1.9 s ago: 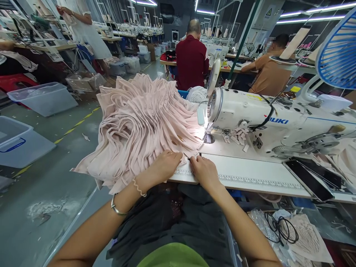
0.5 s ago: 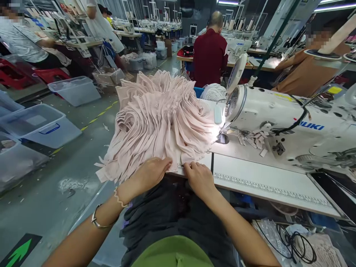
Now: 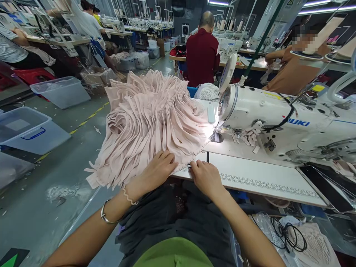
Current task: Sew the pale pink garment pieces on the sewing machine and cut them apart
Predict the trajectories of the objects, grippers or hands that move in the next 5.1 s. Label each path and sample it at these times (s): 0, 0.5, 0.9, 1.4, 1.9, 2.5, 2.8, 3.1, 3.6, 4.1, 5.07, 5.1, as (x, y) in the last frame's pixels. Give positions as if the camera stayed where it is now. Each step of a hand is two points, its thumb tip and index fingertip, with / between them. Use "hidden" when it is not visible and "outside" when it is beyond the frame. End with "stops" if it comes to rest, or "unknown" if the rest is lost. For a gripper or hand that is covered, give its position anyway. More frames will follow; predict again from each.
stack of pale pink garment pieces: (151, 125) (151, 126) (149, 127) (148, 128) (147, 127) (146, 128) (146, 128) (146, 128) (144, 129) (143, 131) stops
small black thread snips: (190, 166) (202, 155) (207, 150) (204, 151) (202, 154) (201, 143) (210, 149) (205, 158) (187, 167) (194, 160) (207, 141) (207, 140)
left hand: (172, 165)/(175, 166) (175, 162)/(180, 165) (185, 154)/(188, 155) (191, 151)/(191, 155) (192, 153)/(190, 158) (189, 151)/(190, 155) (193, 144)/(200, 143) (165, 163)/(176, 158) (173, 164)/(174, 167) (176, 165)/(177, 169) (192, 152)/(197, 152) (192, 152)/(196, 153)
right hand: (194, 168)/(193, 168) (203, 160)/(202, 159) (210, 154)/(210, 153) (206, 153)/(206, 154) (205, 156)/(204, 156) (208, 149)/(207, 151) (212, 152)/(212, 152) (206, 161)/(206, 160) (194, 169)/(193, 168) (199, 164)/(197, 164) (212, 143)/(212, 145) (212, 143)/(212, 145)

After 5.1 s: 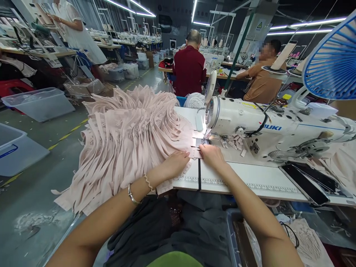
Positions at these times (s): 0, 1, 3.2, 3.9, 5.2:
stack of pale pink garment pieces: (131, 143) (129, 144) (152, 137) (143, 128) (143, 130)
small black thread snips: (197, 148) (194, 144) hidden (159, 168) (121, 195)
left hand: (183, 160)/(188, 161) (186, 153)/(187, 154) unknown
right hand: (202, 150)/(202, 151) (200, 148)/(197, 148) (168, 161)/(163, 157) (164, 167)/(151, 162) (120, 197)/(120, 205)

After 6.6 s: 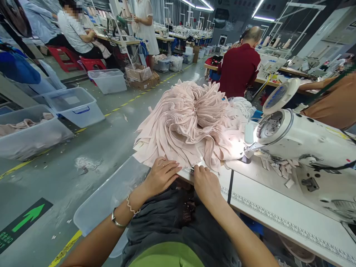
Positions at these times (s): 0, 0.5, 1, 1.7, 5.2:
stack of pale pink garment pieces: (186, 125) (186, 125) (185, 126) (182, 122) (179, 132)
small black thread snips: (192, 170) (202, 168) (205, 160) (222, 169) (194, 173)
left hand: (178, 173)/(182, 169) (188, 166)/(191, 166) (191, 163)/(190, 166) (191, 161)/(186, 154) (150, 138)/(144, 142)
right hand: (199, 172)/(196, 173) (204, 170)/(204, 170) (211, 166)/(206, 165) (218, 170)/(219, 168) (201, 175)/(195, 168)

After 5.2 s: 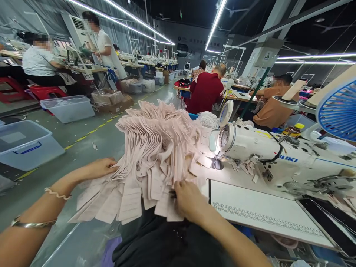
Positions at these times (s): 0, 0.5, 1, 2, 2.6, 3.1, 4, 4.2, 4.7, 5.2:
stack of pale pink garment pieces: (153, 156) (155, 161) (152, 164) (156, 165) (153, 168) (154, 167) (159, 162) (155, 163) stops
small black thread snips: (173, 194) (195, 152) (185, 163) (152, 203) (90, 200) (98, 198) (99, 199) (94, 206) (91, 208) (95, 202)
right hand: (179, 194)/(174, 189) (198, 155)/(195, 149) (189, 170)/(182, 164) (158, 200)/(154, 205) (89, 202)/(99, 197) (96, 199)/(106, 195) (98, 202)/(106, 197) (92, 209)/(99, 201) (90, 210)/(98, 206) (95, 205)/(102, 200)

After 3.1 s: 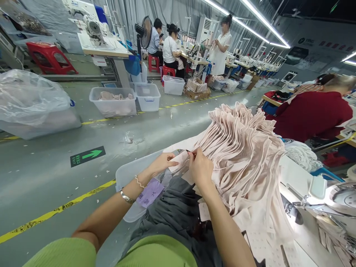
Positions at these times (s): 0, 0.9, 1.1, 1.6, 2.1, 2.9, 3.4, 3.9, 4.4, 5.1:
left hand: (179, 161)/(176, 157) (180, 166)/(179, 161) (176, 154)/(176, 152) (174, 146)/(180, 142) (180, 163)/(179, 158) (181, 162)/(179, 157) (177, 148)/(184, 149) (174, 153)/(176, 151) (179, 159)/(182, 156) (175, 152)/(180, 149)
right hand: (191, 153)/(194, 154) (190, 155)/(193, 156) (189, 157)/(192, 155) (185, 157)/(188, 158) (188, 155)/(191, 156) (190, 155)/(193, 156) (187, 158)/(189, 159) (190, 161)/(192, 161) (187, 157)/(189, 157) (188, 160)/(190, 161)

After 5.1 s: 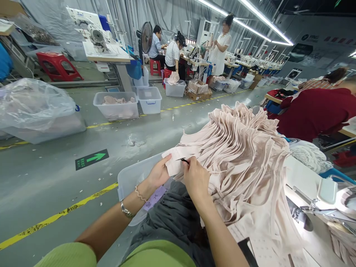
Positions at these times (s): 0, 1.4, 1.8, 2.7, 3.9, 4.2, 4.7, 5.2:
small black thread snips: (185, 161) (193, 170) (191, 165) (190, 173) (191, 170) (191, 166) (193, 172) (192, 171)
left hand: (173, 154)/(179, 151) (177, 155)/(182, 154) (178, 157)/(182, 155) (177, 157)/(179, 154) (177, 158)/(180, 159) (184, 170)/(187, 169) (178, 160)/(182, 157) (191, 190)/(190, 177)
right hand: (187, 163)/(189, 164) (191, 170)/(195, 173) (191, 166)/(194, 167) (192, 176)/(195, 177) (193, 171)/(194, 172) (192, 168)/(195, 171) (195, 173)/(196, 173) (191, 169)/(194, 171)

